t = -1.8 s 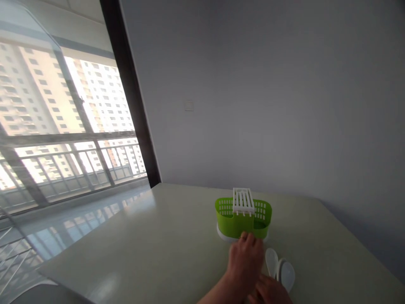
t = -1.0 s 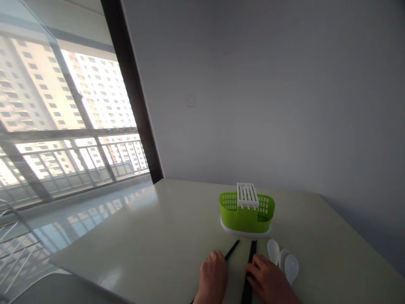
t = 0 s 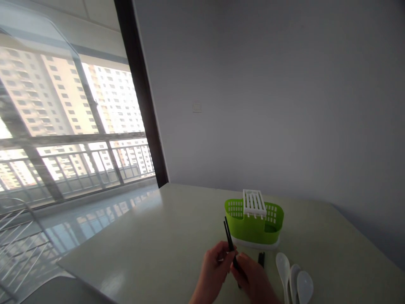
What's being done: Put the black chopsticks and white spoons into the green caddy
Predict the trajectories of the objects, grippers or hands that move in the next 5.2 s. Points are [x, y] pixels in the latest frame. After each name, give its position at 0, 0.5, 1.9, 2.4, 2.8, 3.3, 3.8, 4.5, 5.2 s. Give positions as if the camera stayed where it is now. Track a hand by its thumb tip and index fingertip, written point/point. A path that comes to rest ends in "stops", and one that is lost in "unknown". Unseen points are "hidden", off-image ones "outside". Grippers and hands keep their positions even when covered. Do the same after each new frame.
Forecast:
pair of black chopsticks: [233, 252] [239, 258] [241, 201] stops
pair of black chopsticks: [260, 260] [260, 260] [260, 260] [260, 260] [251, 281] [230, 268] [244, 252] [243, 261] [235, 194]
left hand: [235, 253]/[236, 254] [239, 254]/[244, 253] [239, 198]/[239, 194] [249, 276]/[250, 278] [239, 286]/[241, 281] [223, 267]/[224, 265] [243, 256]/[245, 250] [244, 260]/[245, 260] [237, 189]/[235, 191]
right hand: [233, 269]/[234, 271] [238, 274]/[234, 275] [267, 245]/[264, 243] [262, 244]/[259, 246] [261, 245]/[259, 247] [249, 257]/[250, 263] [235, 279]/[237, 277] [239, 277]/[233, 274] [248, 260]/[245, 261]

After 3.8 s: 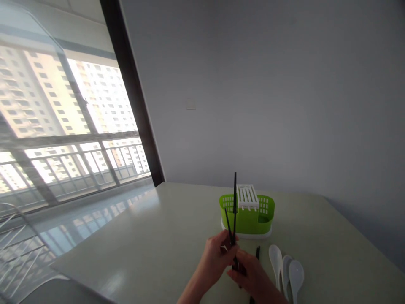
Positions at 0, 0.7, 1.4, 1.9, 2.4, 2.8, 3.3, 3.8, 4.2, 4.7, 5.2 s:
pair of black chopsticks: [234, 245] [234, 254] [228, 190] [233, 195] stops
pair of black chopsticks: [257, 256] [257, 256] [257, 256] [257, 256] [257, 256] [228, 278] [224, 247] [234, 251] [230, 227] [229, 193] [232, 195]
left hand: [236, 249]/[238, 244] [237, 253]/[238, 253] [231, 185]/[229, 187] [231, 192]/[232, 189] [247, 269]/[245, 257] [230, 272]/[234, 274] [222, 251]/[223, 251] [233, 249]/[237, 243] [228, 219]/[230, 215] [230, 188]/[229, 191] [229, 189]/[228, 185]
right hand: [229, 272]/[231, 270] [234, 269]/[228, 267] [242, 253]/[239, 254] [242, 252]/[239, 253] [254, 238]/[251, 239] [255, 238]/[252, 237] [232, 269]/[231, 257] [237, 266]/[232, 265] [239, 260]/[235, 255] [248, 246]/[244, 243] [254, 240]/[251, 238]

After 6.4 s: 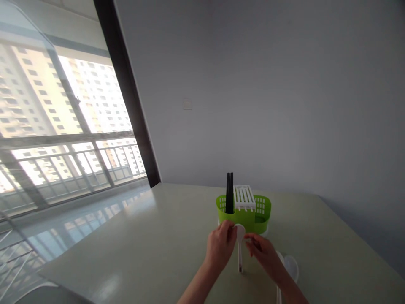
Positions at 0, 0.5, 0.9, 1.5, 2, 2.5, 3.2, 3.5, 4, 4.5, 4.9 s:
white soup spoon: [240, 242] [234, 237] [222, 194] [223, 197] stops
white soup spoon: [280, 263] [280, 263] [280, 263] [280, 263] [280, 263] [257, 260] [236, 257] [231, 241] [222, 195] [223, 198] [224, 199]
left hand: [234, 229]/[235, 232] [227, 229]/[228, 231] [218, 186]/[216, 189] [220, 192]/[218, 191] [255, 249]/[257, 247] [261, 250]/[261, 258] [232, 248]/[234, 249] [224, 236]/[226, 234] [219, 188]/[218, 190] [219, 195]/[217, 192] [218, 232]/[218, 226]
right hand: [246, 242]/[244, 239] [236, 253]/[236, 253] [241, 247]/[239, 244] [244, 244]/[241, 242] [252, 251]/[256, 262] [249, 251]/[252, 260] [234, 259]/[239, 268] [235, 258]/[233, 254] [241, 249]/[239, 243] [242, 246]/[240, 247] [291, 245]/[289, 243]

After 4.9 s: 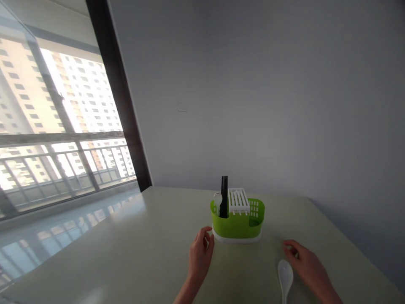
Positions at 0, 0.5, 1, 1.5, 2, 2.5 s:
white soup spoon: [285, 281] [274, 274] [238, 267] [216, 203] [217, 201] [215, 205]
left hand: [212, 237]/[212, 231] [222, 248]/[224, 244] [233, 254]/[237, 251] [206, 199]/[206, 199] [214, 197]/[213, 199] [210, 211]/[208, 208]
right hand: [283, 247]/[282, 245] [270, 253]/[276, 264] [242, 253]/[236, 245] [252, 263]/[248, 253] [245, 265]/[241, 258] [249, 257]/[246, 248]

